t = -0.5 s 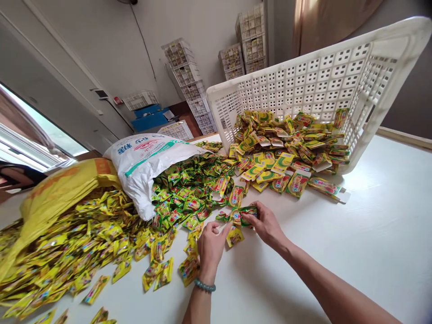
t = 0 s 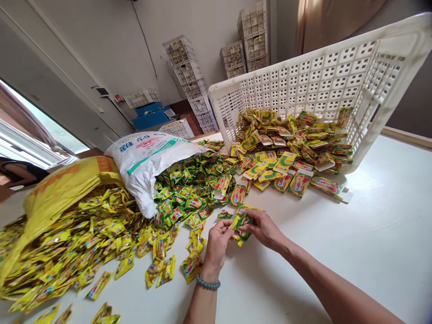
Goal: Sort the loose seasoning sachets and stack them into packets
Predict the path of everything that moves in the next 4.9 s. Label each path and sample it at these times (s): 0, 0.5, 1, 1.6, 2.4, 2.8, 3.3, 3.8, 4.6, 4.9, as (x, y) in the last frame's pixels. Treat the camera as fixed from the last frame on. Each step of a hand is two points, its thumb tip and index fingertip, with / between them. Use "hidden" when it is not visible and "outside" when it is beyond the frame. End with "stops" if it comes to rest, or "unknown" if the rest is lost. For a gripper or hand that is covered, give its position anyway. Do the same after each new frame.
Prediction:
yellow-green cardboard packet: (246, 212) (246, 212) (225, 219) (237, 226) (241, 242) (240, 240) (239, 226) (242, 237) (239, 241) (237, 241)
bunch of yellow and green sachets: (240, 227) (245, 220) (243, 226) (255, 208) (248, 215) (240, 220) hidden hidden hidden hidden
left hand: (236, 225)/(234, 224) (241, 219)/(235, 215) (230, 215)/(229, 218) (234, 224)/(229, 219) (248, 230)/(245, 226) (244, 228)/(242, 225) (235, 221)/(229, 212) (237, 225)/(229, 217) (237, 223)/(234, 217) (234, 222)/(232, 218)
right hand: (241, 226)/(241, 226) (246, 212)/(246, 218) (249, 223)/(248, 225) (254, 202)/(257, 209) (244, 215)/(250, 218) (242, 218)/(246, 225) unknown

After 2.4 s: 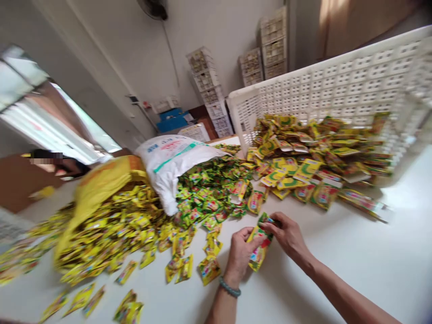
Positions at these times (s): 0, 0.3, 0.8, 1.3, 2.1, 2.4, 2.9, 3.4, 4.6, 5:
yellow-green cardboard packet: (258, 249) (256, 247) (256, 232) (258, 244) (257, 247) (254, 247) (261, 270) (274, 290) stops
yellow-green cardboard packet: (256, 202) (256, 202) (256, 202) (256, 202) (256, 202) (256, 202) (256, 202) (255, 208) hidden (227, 291)
bunch of yellow and green sachets: (267, 222) (258, 226) hidden hidden hidden hidden hidden hidden hidden hidden
left hand: (268, 237)/(263, 233) (264, 234)/(260, 231) (254, 227)/(247, 216) (255, 231)/(246, 221) (256, 229)/(252, 223) (253, 227)/(250, 223) (264, 243)/(262, 237) (206, 226)/(206, 229) (242, 235)/(237, 233) (249, 229)/(249, 232)

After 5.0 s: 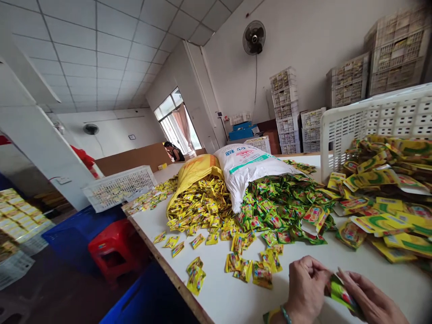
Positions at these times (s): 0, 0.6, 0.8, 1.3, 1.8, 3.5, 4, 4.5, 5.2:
yellow-green cardboard packet: (271, 316) (271, 316) (271, 316) (271, 316) (271, 316) (313, 308) (317, 300) (314, 308) (314, 291)
bunch of yellow and green sachets: (343, 293) (330, 283) (328, 285) (334, 289) (330, 289) (327, 279) hidden hidden hidden
left hand: (329, 269)/(328, 273) (331, 282)/(316, 267) (331, 290)/(314, 268) (272, 274)/(266, 273) unknown
right hand: (333, 275)/(327, 276) (327, 278)/(332, 289) (326, 278)/(328, 291) (330, 282)/(328, 284) (324, 282)/(325, 285) (325, 286)/(323, 283) unknown

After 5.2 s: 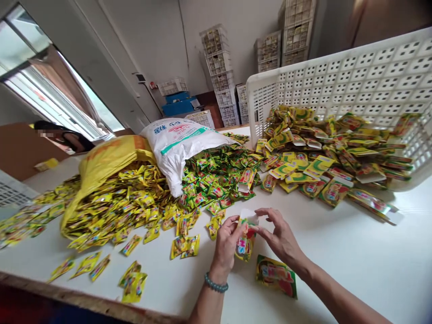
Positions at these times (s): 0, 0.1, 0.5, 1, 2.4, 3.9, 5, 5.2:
yellow-green cardboard packet: (245, 241) (243, 236) (248, 246) (252, 233) (241, 245) (247, 243) (274, 276) (274, 276)
left hand: (246, 222)/(242, 215) (242, 220)/(235, 211) (249, 229)/(248, 224) (253, 232)/(243, 213) (243, 226)/(236, 219) (250, 226)/(246, 222) (222, 224)/(222, 214) (215, 221)/(214, 216)
right hand: (252, 225)/(254, 215) (251, 226)/(252, 215) (250, 229)/(250, 230) (258, 217)/(255, 219) (249, 226)/(245, 230) (254, 220)/(246, 215) (238, 202)/(232, 203) (232, 213)/(226, 213)

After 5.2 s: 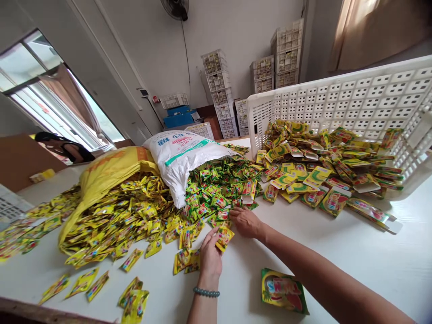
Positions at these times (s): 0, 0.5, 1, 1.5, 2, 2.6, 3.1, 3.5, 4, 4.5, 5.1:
yellow-green cardboard packet: (248, 191) (248, 191) (248, 191) (248, 191) (250, 188) (249, 205) (248, 213) (250, 215) (246, 219) (260, 243) (264, 246)
bunch of yellow and green sachets: (223, 237) (239, 236) (261, 236) (261, 236) (280, 221) (283, 221) (281, 221) (284, 228) (281, 222) (283, 220) (275, 224)
left hand: (220, 232)/(219, 227) (245, 235)/(237, 227) (261, 232)/(258, 227) (265, 244)/(252, 218) (256, 192)/(242, 181) (252, 205)/(248, 200) (265, 220)/(256, 216) (269, 226)/(260, 218) (248, 227)/(251, 206) (268, 240)/(263, 229) (276, 245)/(271, 232)
right hand: (236, 224)/(230, 224) (271, 237)/(260, 229) (264, 228)/(264, 223) (258, 236)/(261, 248) (279, 214)/(279, 223) (283, 213)/(282, 220) (287, 211)/(282, 218) (281, 217)/(285, 225) (279, 221)/(280, 213) (282, 220)/(283, 222) (271, 224)/(275, 222)

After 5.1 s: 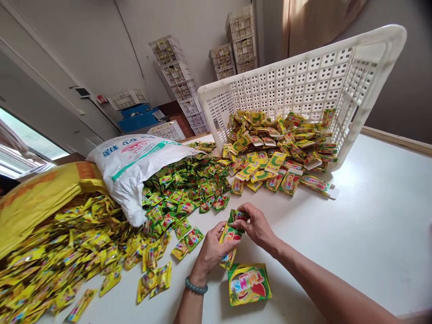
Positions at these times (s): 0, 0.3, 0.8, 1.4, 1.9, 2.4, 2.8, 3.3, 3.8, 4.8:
yellow-green cardboard packet: (229, 245) (222, 245) (225, 245) (224, 245) (220, 239) (223, 235) (222, 243) (221, 241) (233, 256) (245, 253)
left hand: (239, 240)/(236, 228) (234, 239)/(231, 226) (235, 236)/(232, 223) (235, 238)/(230, 225) (222, 227)/(210, 216) (225, 228)/(220, 216) (221, 226)/(215, 219) (217, 225)/(213, 222) (233, 239)/(230, 224) (200, 230)/(200, 226)
right hand: (234, 220)/(237, 217) (229, 224)/(228, 218) (233, 216)/(235, 219) (227, 226)/(228, 237) (227, 224)/(226, 224) (228, 223)/(227, 211) (225, 225)/(225, 228) (228, 223)/(222, 230) (237, 208)/(232, 211) (206, 232)/(205, 226)

